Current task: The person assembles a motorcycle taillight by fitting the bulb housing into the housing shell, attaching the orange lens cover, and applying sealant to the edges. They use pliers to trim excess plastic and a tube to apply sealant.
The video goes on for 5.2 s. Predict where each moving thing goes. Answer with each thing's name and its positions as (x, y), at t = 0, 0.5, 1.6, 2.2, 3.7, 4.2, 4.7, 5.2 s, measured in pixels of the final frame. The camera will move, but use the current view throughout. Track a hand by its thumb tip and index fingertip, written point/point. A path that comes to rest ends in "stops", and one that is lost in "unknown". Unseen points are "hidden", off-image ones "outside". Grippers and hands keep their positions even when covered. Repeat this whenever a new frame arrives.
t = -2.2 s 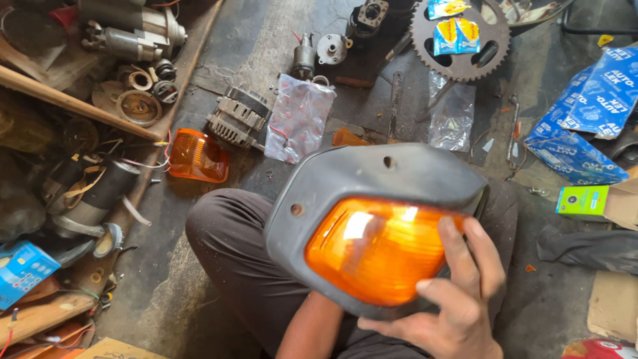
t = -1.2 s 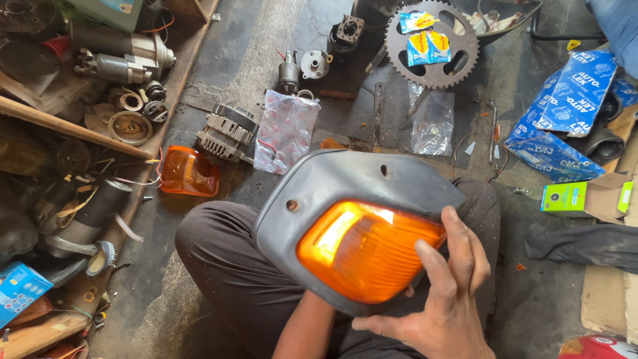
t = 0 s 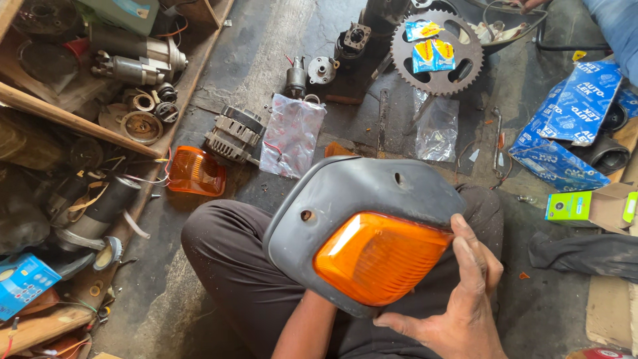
dark gray light housing with orange lens: (365, 233) (366, 234) (395, 271) (440, 271) (376, 220) (370, 226) stops
left hand: (343, 237)/(374, 201) (350, 248)/(386, 195) (394, 314)/(435, 266) (430, 337)/(454, 240) (417, 285)/(466, 216) (358, 230)/(415, 208) (356, 221)/(415, 210) (361, 214)/(422, 214)
right hand: (379, 318)/(460, 239) (395, 338)/(467, 240) (497, 295)/(487, 228) (531, 250)/(486, 218) (443, 227)/(456, 200) (425, 229)/(444, 202) (427, 232)/(444, 204) (436, 228)/(445, 198)

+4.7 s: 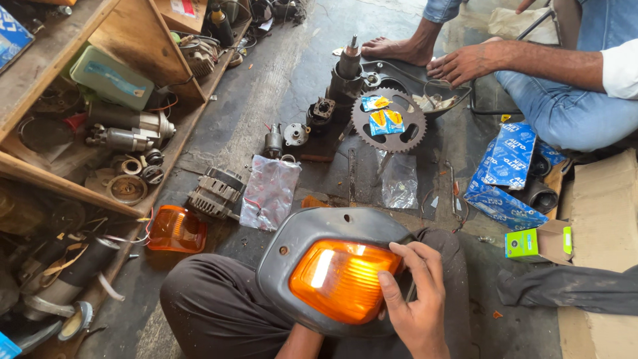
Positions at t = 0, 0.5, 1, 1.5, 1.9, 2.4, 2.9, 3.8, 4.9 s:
dark gray light housing with orange lens: (337, 271) (338, 270) (339, 273) (340, 272) (341, 270) (349, 272) (395, 279) (394, 224) (375, 204)
left hand: (324, 269)/(376, 255) (328, 262)/(382, 258) (329, 259)/(385, 264) (328, 253)/(382, 266) (328, 248)/(378, 268) (348, 251)/(395, 274) (412, 338)/(425, 270) (376, 260)/(402, 250) (339, 220)/(336, 208)
right hand: (384, 273)/(395, 247) (392, 269)/(398, 243) (394, 275)/(399, 248) (395, 291)/(409, 257) (434, 304)/(468, 279) (434, 308)/(467, 288) (474, 277)/(455, 267) (451, 231)/(423, 222) (403, 228)/(399, 220)

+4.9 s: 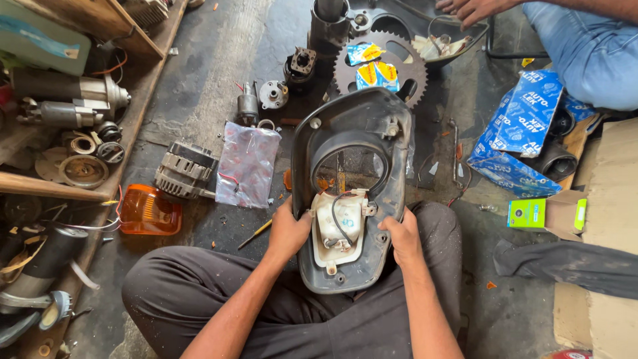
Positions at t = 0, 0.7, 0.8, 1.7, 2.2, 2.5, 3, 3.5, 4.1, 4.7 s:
left hand: (308, 212)/(307, 196) (309, 212)/(306, 198) (309, 213)/(306, 197) (311, 220)/(308, 203) (310, 221)/(309, 200) (309, 220)/(306, 200) (310, 213)/(303, 196) (308, 213)/(303, 195) (309, 200)/(317, 194) (306, 190)/(314, 184)
right hand: (382, 218)/(379, 207) (394, 209)/(382, 195) (394, 207)/(382, 193) (410, 200)/(384, 192) (410, 200)/(388, 192) (409, 199)/(387, 193) (402, 198)/(382, 190) (370, 213)/(384, 195) (321, 219)/(325, 195) (324, 212)/(332, 193)

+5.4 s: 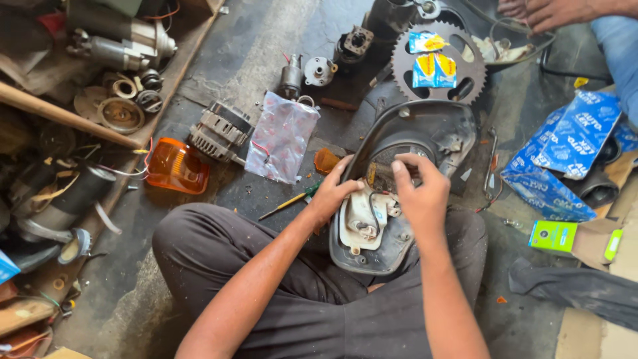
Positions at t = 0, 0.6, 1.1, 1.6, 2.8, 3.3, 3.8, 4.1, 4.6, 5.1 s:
dark gray light housing with orange lens: (393, 187) (391, 185) (395, 184) (386, 186) (389, 197) (388, 198) (390, 200) (388, 199) (391, 202) (393, 198)
left hand: (359, 185)/(359, 157) (341, 178)/(357, 156) (344, 183)/(359, 157) (352, 192)/(361, 162) (372, 205)/(373, 169) (375, 208)/(376, 169) (378, 210)/(378, 172) (376, 209)/(377, 171) (379, 209)/(380, 173) (383, 208)/(384, 171)
right hand: (395, 166)/(399, 158) (353, 186)/(358, 179) (347, 196)/(352, 192) (361, 205)/(365, 199) (390, 238)/(394, 228) (396, 249)/(400, 238) (397, 251)/(403, 241) (384, 264)/(394, 241) (372, 278)/(393, 251) (386, 272)/(399, 248)

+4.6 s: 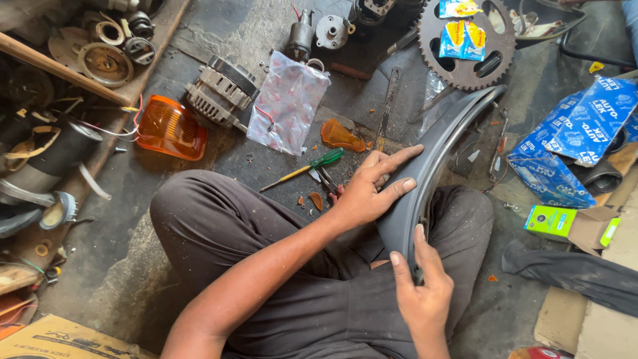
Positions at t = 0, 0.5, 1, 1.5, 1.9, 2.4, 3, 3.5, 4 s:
dark gray light housing with orange lens: (425, 179) (427, 175) (427, 172) (441, 189) (437, 188) (433, 190) (450, 212) (437, 223) (438, 223)
left hand: (414, 187)/(417, 148) (418, 185)/(423, 146) (426, 202)/(418, 142) (421, 215)/(433, 148) (417, 217)/(440, 151) (397, 210)/(428, 155) (443, 212)/(466, 173) (441, 225)/(453, 187) (436, 219)/(444, 188)
right hand: (396, 255)/(419, 229) (412, 250)/(425, 227) (396, 256)/(403, 231) (453, 190)/(452, 182) (448, 189)/(451, 180) (471, 187)/(539, 179) (476, 206)/(491, 172) (461, 220)/(478, 186) (465, 218)/(488, 186)

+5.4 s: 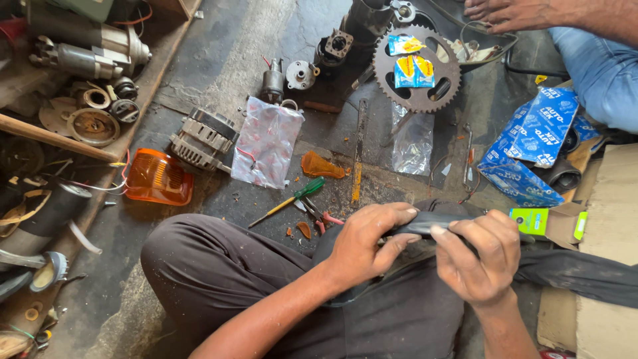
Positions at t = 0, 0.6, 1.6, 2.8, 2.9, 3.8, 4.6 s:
dark gray light housing with orange lens: (414, 244) (409, 248) (406, 249) (427, 254) (430, 253) (432, 242) (430, 254)
left hand: (412, 240)/(410, 213) (417, 244)/(415, 221) (416, 245)/(415, 223) (437, 255)/(430, 230) (437, 251)/(437, 226) (427, 232)/(428, 214) (433, 249)/(427, 229)
right hand: (439, 226)/(440, 224) (442, 227)/(445, 230) (446, 227)/(434, 228) (451, 248)/(464, 229) (450, 247)/(460, 230) (453, 235)/(469, 221) (447, 246)/(455, 240)

